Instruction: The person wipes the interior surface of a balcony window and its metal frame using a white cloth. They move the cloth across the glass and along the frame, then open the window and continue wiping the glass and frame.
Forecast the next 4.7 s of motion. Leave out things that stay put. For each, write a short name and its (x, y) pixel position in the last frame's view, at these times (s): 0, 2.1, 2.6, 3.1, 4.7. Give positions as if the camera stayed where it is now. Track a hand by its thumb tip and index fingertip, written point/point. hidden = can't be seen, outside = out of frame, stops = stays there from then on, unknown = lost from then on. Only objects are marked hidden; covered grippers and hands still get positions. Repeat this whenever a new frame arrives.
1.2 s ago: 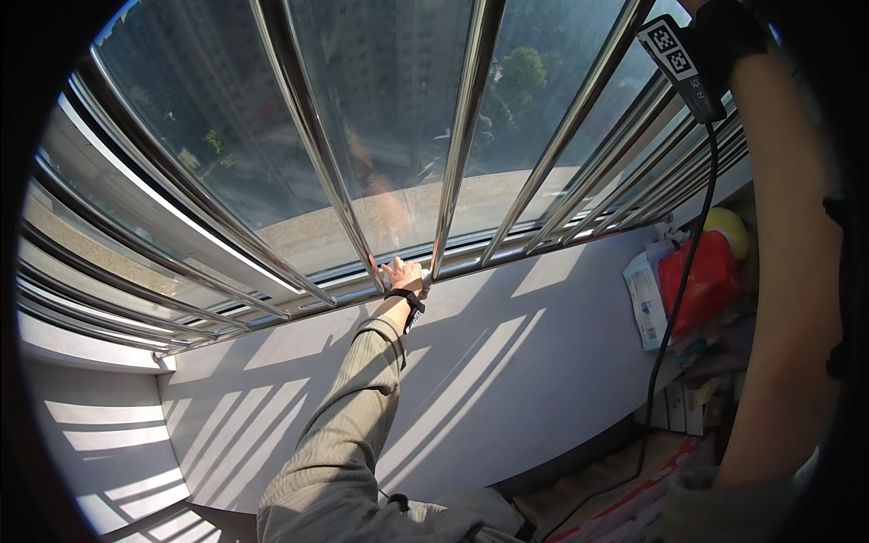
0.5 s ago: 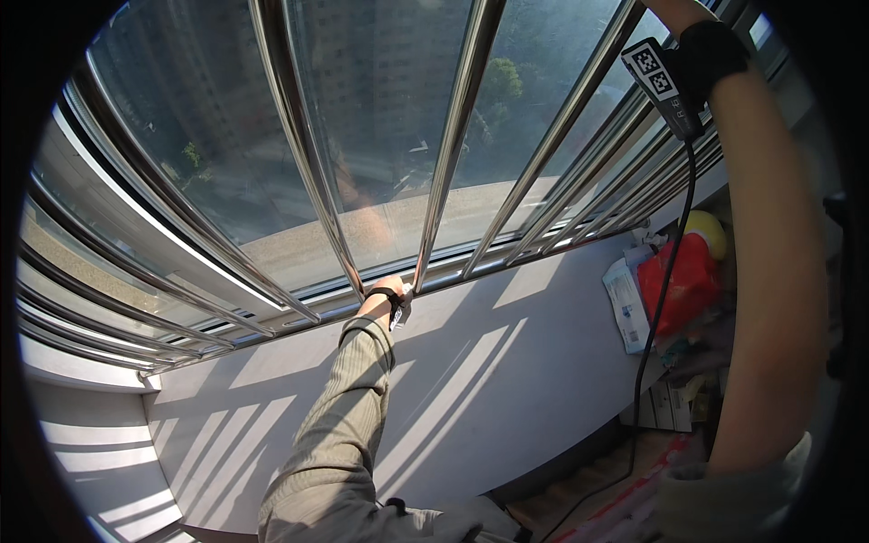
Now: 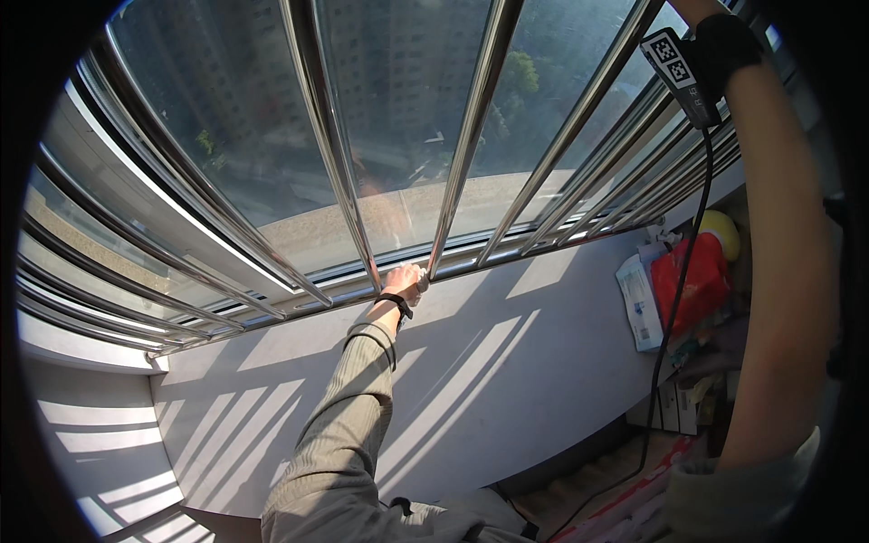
white cloth: (418, 280) (445, 277) (455, 272) (450, 274) (470, 266)
left hand: (414, 288)/(413, 279) (458, 279)/(451, 254) (457, 277)/(452, 275) (450, 278)/(444, 275) (497, 267)/(488, 257)

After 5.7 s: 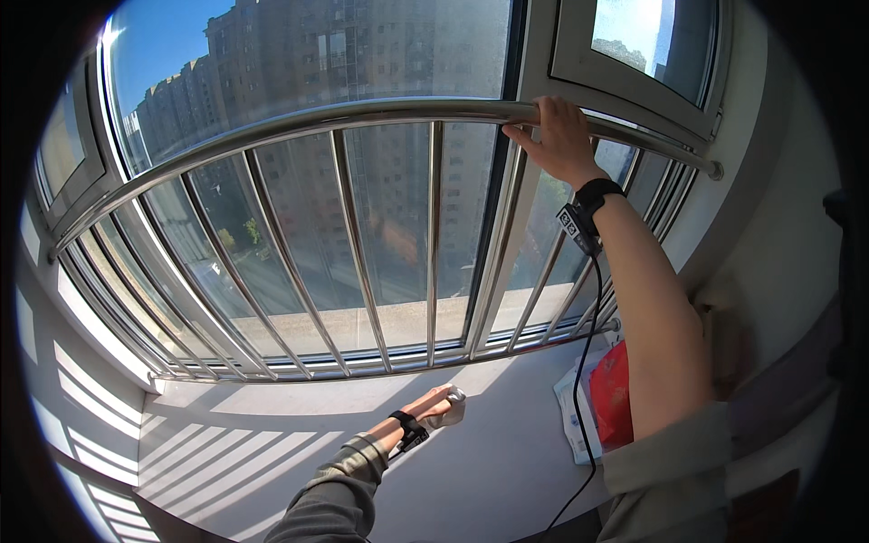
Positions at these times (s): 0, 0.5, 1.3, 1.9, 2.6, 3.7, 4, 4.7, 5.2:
white cloth: (449, 405) (443, 364) (450, 386) (434, 372) (466, 383) (514, 346) (493, 381) (533, 167) (482, 344)
left hand: (452, 403)/(455, 398) (464, 356)/(469, 339) (388, 88)/(344, 97) (393, 95)/(340, 104) (373, 84)/(329, 80) (383, 92)/(334, 110) (394, 98)/(342, 116) (401, 99)/(350, 117) (401, 100)/(351, 110)
right hand: (505, 132)/(536, 107) (470, 348)/(454, 336) (456, 376)/(455, 382) (438, 362)/(444, 359) (472, 375)/(468, 374) (511, 343)/(522, 342) (492, 371)/(491, 373) (524, 184)/(529, 170) (476, 350)/(477, 349)

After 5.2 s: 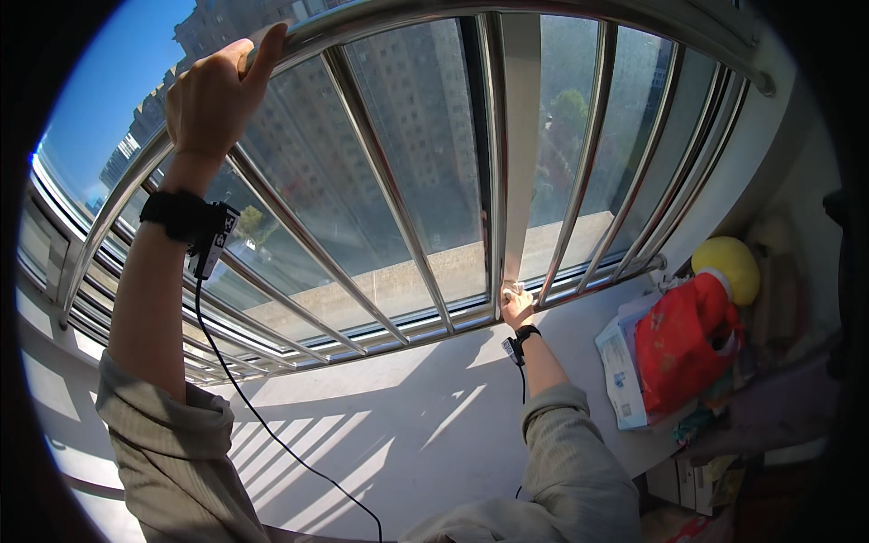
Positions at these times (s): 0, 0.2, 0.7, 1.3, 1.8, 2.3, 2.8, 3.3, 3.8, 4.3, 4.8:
white cloth: (512, 293) (524, 239) (522, 254) (403, 99) (431, 234) (410, 171) (407, 235) (432, 101) (472, 254) (442, 250) (527, 308)
left hand: (287, 38)/(246, 75) (290, 36)/(242, 86) (299, 36)/(257, 86) (307, 30)/(264, 82) (315, 34)/(268, 67) (319, 30)/(266, 84) (317, 30)/(268, 81) (309, 28)/(264, 76) (298, 26)/(252, 83) (300, 24)/(257, 73) (303, 27)/(268, 70)
right hand: (505, 301)/(507, 299) (519, 243)/(515, 234) (513, 260)/(517, 253) (419, 121)/(435, 118) (446, 246)/(437, 242) (445, 173)/(437, 153) (417, 236)/(410, 228) (455, 129)/(444, 107) (471, 264)/(468, 251) (450, 240)/(445, 236) (532, 299)/(532, 288)

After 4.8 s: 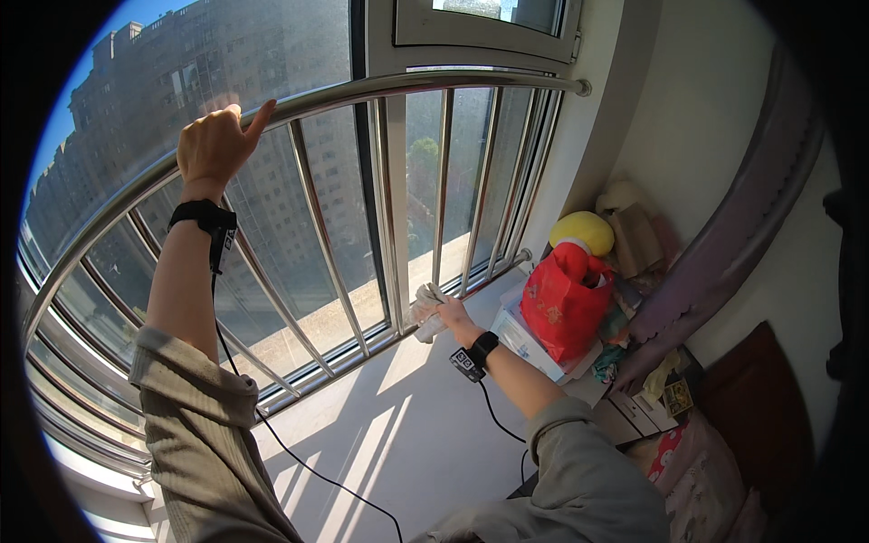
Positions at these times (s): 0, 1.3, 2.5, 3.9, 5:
white cloth: (428, 312) (463, 304) (468, 174) (613, 327) hidden
left hand: (271, 104)/(231, 135) (130, 140)/(121, 155) (173, 135)/(160, 160) (350, 342)/(308, 306) (537, 420)/(521, 415)
right hand: (430, 303)/(426, 296) (463, 311)/(461, 307) (469, 186)/(471, 172) (631, 318)/(621, 314) (650, 228)/(654, 221)

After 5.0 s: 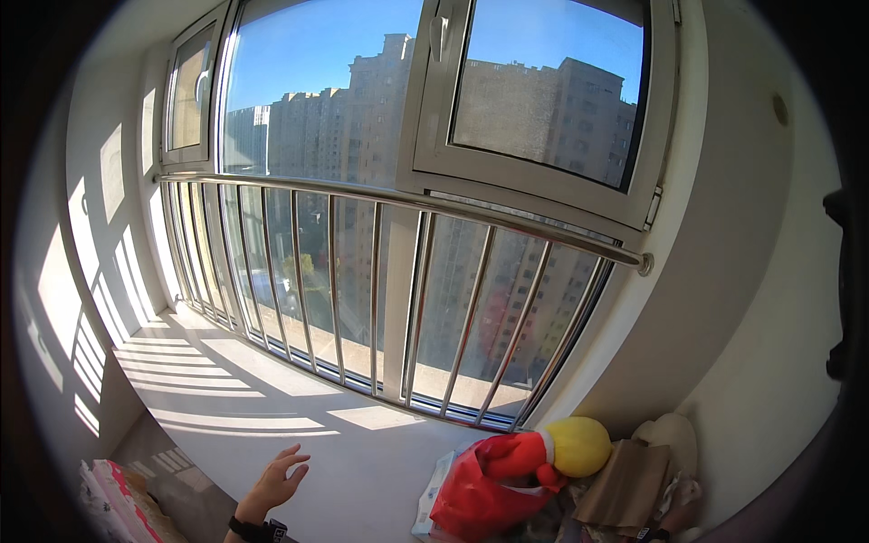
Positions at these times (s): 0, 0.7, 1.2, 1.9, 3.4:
white cloth: hidden hidden (529, 452) (328, 467) outside
white plush animal with pink shirt: (675, 455) (581, 444) (450, 409) (319, 466) (320, 478)
left hand: (309, 470)/(310, 458) (305, 466)/(308, 452) (242, 481)/(243, 464) (135, 430)/(139, 421) (289, 229)/(292, 192)
right hand: (682, 489)/(694, 483) (678, 466)/(690, 461) (554, 428)/(570, 420) (336, 452)/(351, 461) outside

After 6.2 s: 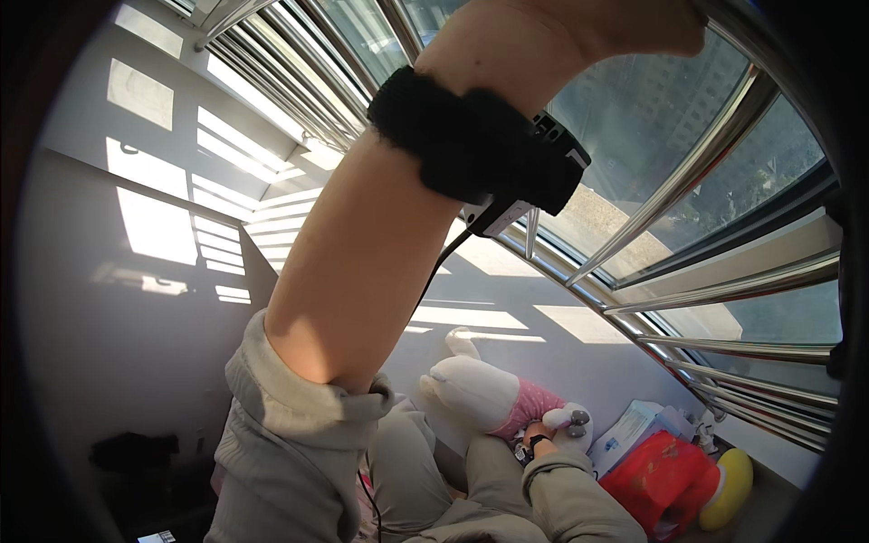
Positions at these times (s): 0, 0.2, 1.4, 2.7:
white cloth: (524, 449) (522, 448) (529, 424) (550, 492)
left hand: outside outside (630, 21)/(610, 20) (606, 99)/(589, 97)
right hand: (526, 434)/(533, 430) (530, 434)/(538, 429) (544, 417)/(555, 413) (563, 505)/(572, 483)

